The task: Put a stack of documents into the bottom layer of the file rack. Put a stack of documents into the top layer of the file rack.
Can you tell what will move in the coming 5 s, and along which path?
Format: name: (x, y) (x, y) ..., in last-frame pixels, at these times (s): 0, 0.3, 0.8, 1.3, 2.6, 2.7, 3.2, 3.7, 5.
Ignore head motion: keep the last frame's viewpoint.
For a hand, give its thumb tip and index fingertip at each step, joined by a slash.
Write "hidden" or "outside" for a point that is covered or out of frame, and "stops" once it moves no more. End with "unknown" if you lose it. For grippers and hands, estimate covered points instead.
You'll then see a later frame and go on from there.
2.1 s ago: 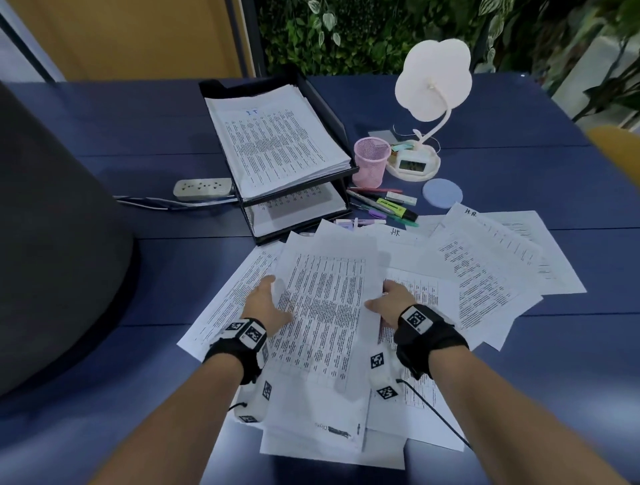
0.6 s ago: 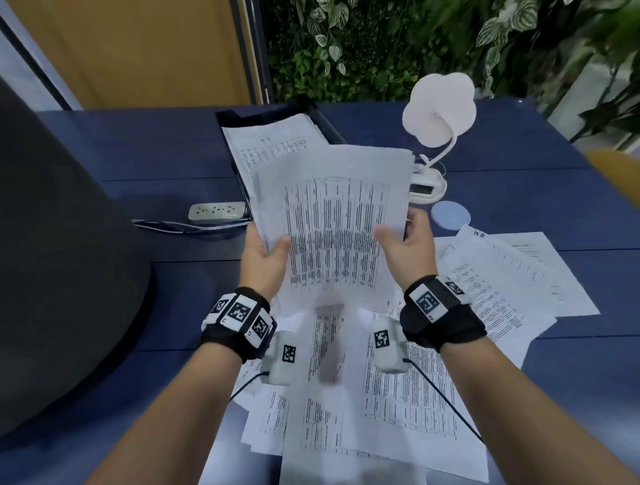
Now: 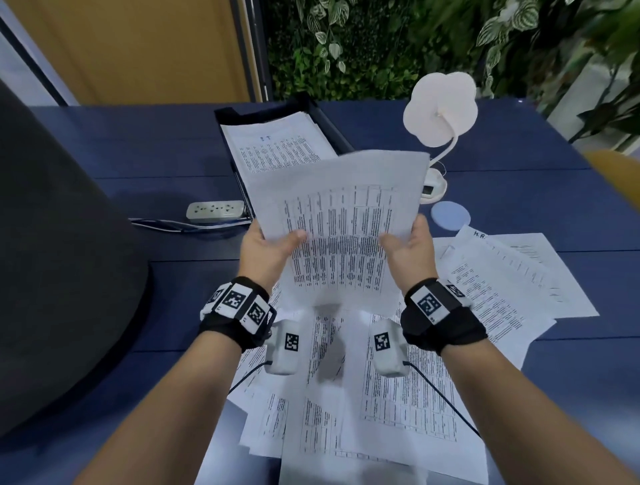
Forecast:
stack of printed documents: (338, 235) (345, 231) (335, 288) (330, 289) (306, 219) (305, 220) (315, 231) stops
stack of printed documents: (412, 395) (412, 395) (412, 395) (412, 395) (412, 395) (412, 395) (412, 395) (401, 368) (365, 346)
left hand: (303, 233)/(289, 217) (304, 232)/(298, 216) (302, 276)/(295, 267) (295, 297)/(294, 291) (274, 249)/(272, 243) (272, 253)/(271, 246) (289, 274)/(284, 258) (339, 317)/(328, 305) (350, 308)/(337, 298)
right hand: (385, 234)/(392, 216) (387, 251)/(391, 230) (379, 319)/(377, 307) (382, 306)/(377, 297) (351, 226)/(345, 222) (363, 223)/(352, 221) (375, 251)/(371, 246) (447, 316)/(471, 308) (416, 315)/(415, 309)

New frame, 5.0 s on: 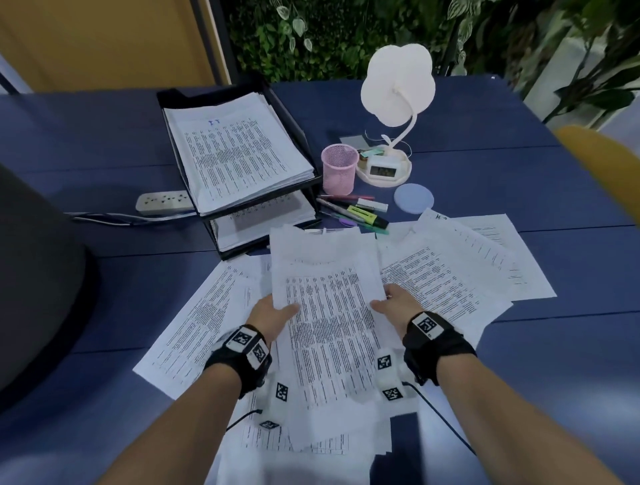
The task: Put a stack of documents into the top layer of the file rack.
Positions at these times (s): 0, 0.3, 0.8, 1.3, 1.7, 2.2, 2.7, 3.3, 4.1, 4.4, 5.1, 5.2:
stack of printed documents: (332, 335) (328, 288) (324, 201) (320, 214) (320, 218) (322, 213) (320, 216) (290, 196) (304, 262) (313, 256) (306, 246) (305, 248)
left hand: (300, 298)/(290, 288) (291, 262)/(284, 255) (286, 222)/(265, 209) (273, 218)/(265, 208) (279, 227)/(270, 211) (273, 197)/(256, 179) (267, 210)/(260, 192) (242, 224)/(230, 208) (253, 230)/(257, 228) (229, 208)/(210, 195) (240, 248)/(232, 243) (236, 244)/(230, 243)
right hand: (370, 303)/(371, 296) (374, 268)/(375, 255) (367, 211)/(373, 186) (364, 215)/(368, 194) (366, 217)/(372, 193) (370, 195)/(375, 176) (363, 219)/(365, 209) (366, 229)/(374, 233) (360, 243)/(362, 232) (380, 227)/(385, 215) (377, 231)/(383, 221) (383, 220)/(391, 207)

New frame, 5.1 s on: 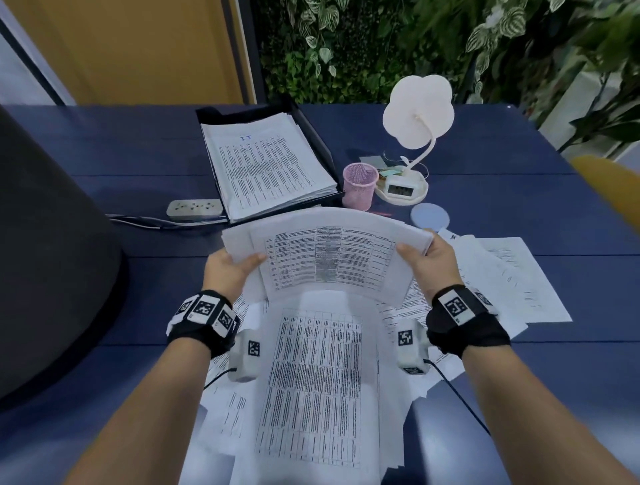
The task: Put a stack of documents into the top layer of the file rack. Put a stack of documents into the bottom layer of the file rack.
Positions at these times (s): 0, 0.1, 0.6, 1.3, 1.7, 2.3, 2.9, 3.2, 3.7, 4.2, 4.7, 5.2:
stack of printed documents: (328, 255) (328, 257) (329, 254) (333, 233) (319, 208) (276, 144) (266, 159) stops
stack of printed documents: (314, 387) (314, 387) (314, 387) (314, 387) (314, 387) (314, 387) (314, 387) (314, 387) (314, 387) (323, 388) (313, 383) (301, 380)
left hand: (267, 253)/(260, 249) (264, 249)/(258, 248) (263, 237)/(236, 216) (303, 245)/(274, 243) (295, 229)/(273, 226) (247, 242)/(221, 201) (235, 203)/(234, 202) (245, 208)/(239, 211) (251, 256)/(238, 249) (285, 316)/(265, 302) (258, 306)/(260, 299) (244, 318)/(255, 312)
right hand: (397, 244)/(404, 236) (403, 234)/(411, 223) (385, 230)/(381, 238) (369, 260)/(375, 235) (373, 271)/(370, 260) (337, 210)/(332, 207) (321, 183)/(321, 178) (326, 177)/(330, 175) (350, 245)/(354, 239) (377, 316)/(386, 305) (384, 319)/(399, 302) (386, 309)/(392, 303)

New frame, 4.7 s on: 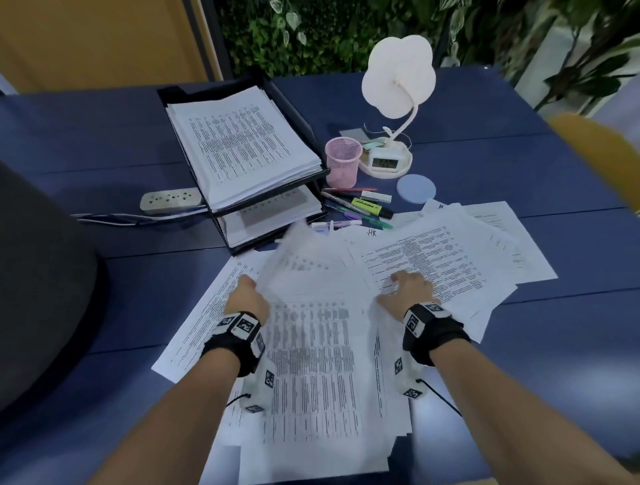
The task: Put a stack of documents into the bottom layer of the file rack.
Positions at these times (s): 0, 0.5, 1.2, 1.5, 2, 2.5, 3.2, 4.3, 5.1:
stack of printed documents: (315, 365) (303, 363) (315, 350) (314, 334) (317, 324) (286, 333) (288, 337) (313, 320) (313, 265)
left hand: (251, 296)/(253, 288) (238, 309)/(248, 302) (260, 313)/(244, 298) (253, 307)/(235, 283) (234, 286)/(235, 294) (240, 291)/(226, 285) (246, 298)/(223, 284) (238, 287)/(234, 281) (264, 240)/(250, 223)
right hand: (380, 295)/(393, 277) (381, 286)/(386, 279) (298, 315)/(305, 323) (364, 283)/(392, 267) (378, 271)/(385, 269) (349, 299)/(354, 264) (334, 264)/(350, 252) (365, 288)/(387, 281) (354, 255)/(352, 247)

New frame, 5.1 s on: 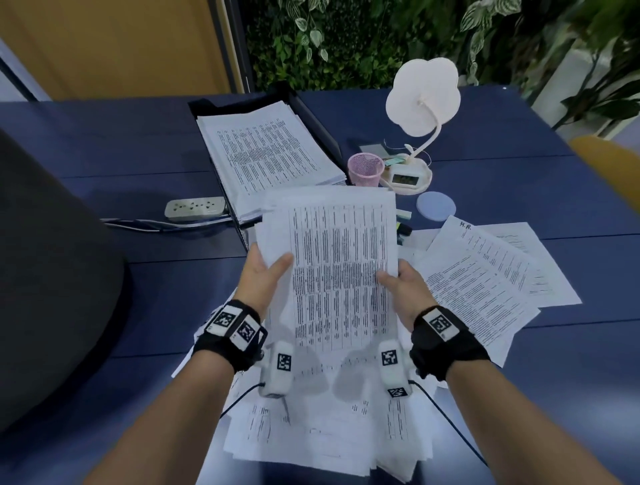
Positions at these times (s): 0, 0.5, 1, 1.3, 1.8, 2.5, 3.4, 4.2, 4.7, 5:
stack of printed documents: (335, 280) (341, 286) (351, 327) (356, 218) (352, 229) (360, 258) (354, 344) (363, 346) (337, 348) (327, 353)
left hand: (290, 254)/(277, 236) (298, 262)/(282, 247) (307, 301)/(300, 287) (297, 217)/(287, 197) (299, 224)/(278, 207) (309, 254)/(301, 238) (310, 327)/(288, 307) (311, 331)/(299, 304) (287, 313)/(264, 293) (285, 320)/(270, 306)
right hand: (378, 272)/(376, 263) (383, 271)/(385, 263) (388, 310)/(399, 301) (405, 229)/(405, 218) (401, 233)/(409, 210) (402, 263)/(401, 254) (402, 337)/(402, 341) (412, 323)/(419, 313) (384, 325)/(387, 309) (370, 327)/(367, 320)

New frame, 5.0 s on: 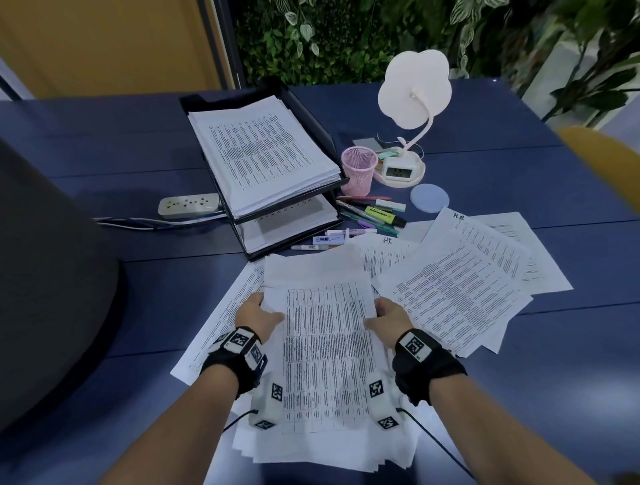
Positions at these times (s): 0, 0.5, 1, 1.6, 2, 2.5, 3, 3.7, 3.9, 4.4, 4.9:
stack of printed documents: (325, 345) (328, 291) (327, 208) (327, 230) (320, 217) (319, 283) (303, 251) (286, 222) stops
left hand: (282, 314)/(267, 301) (286, 289)/(282, 273) (278, 222)/(252, 197) (287, 240)/(279, 229) (283, 254)/(280, 240) (287, 298)/(279, 292) (280, 296)/(274, 286) (253, 238)/(238, 236) (253, 245)/(249, 239) (251, 252)/(248, 241) (278, 315)/(264, 303)
right hand: (367, 319)/(365, 312) (372, 275)/(371, 262) (370, 212)/(375, 193) (376, 263)/(374, 240) (374, 273)/(381, 262) (374, 311)/(368, 306) (352, 258)/(345, 253) (325, 213)/(330, 208) (324, 210)/(326, 205) (338, 218)/(336, 214) (376, 286)/(377, 283)

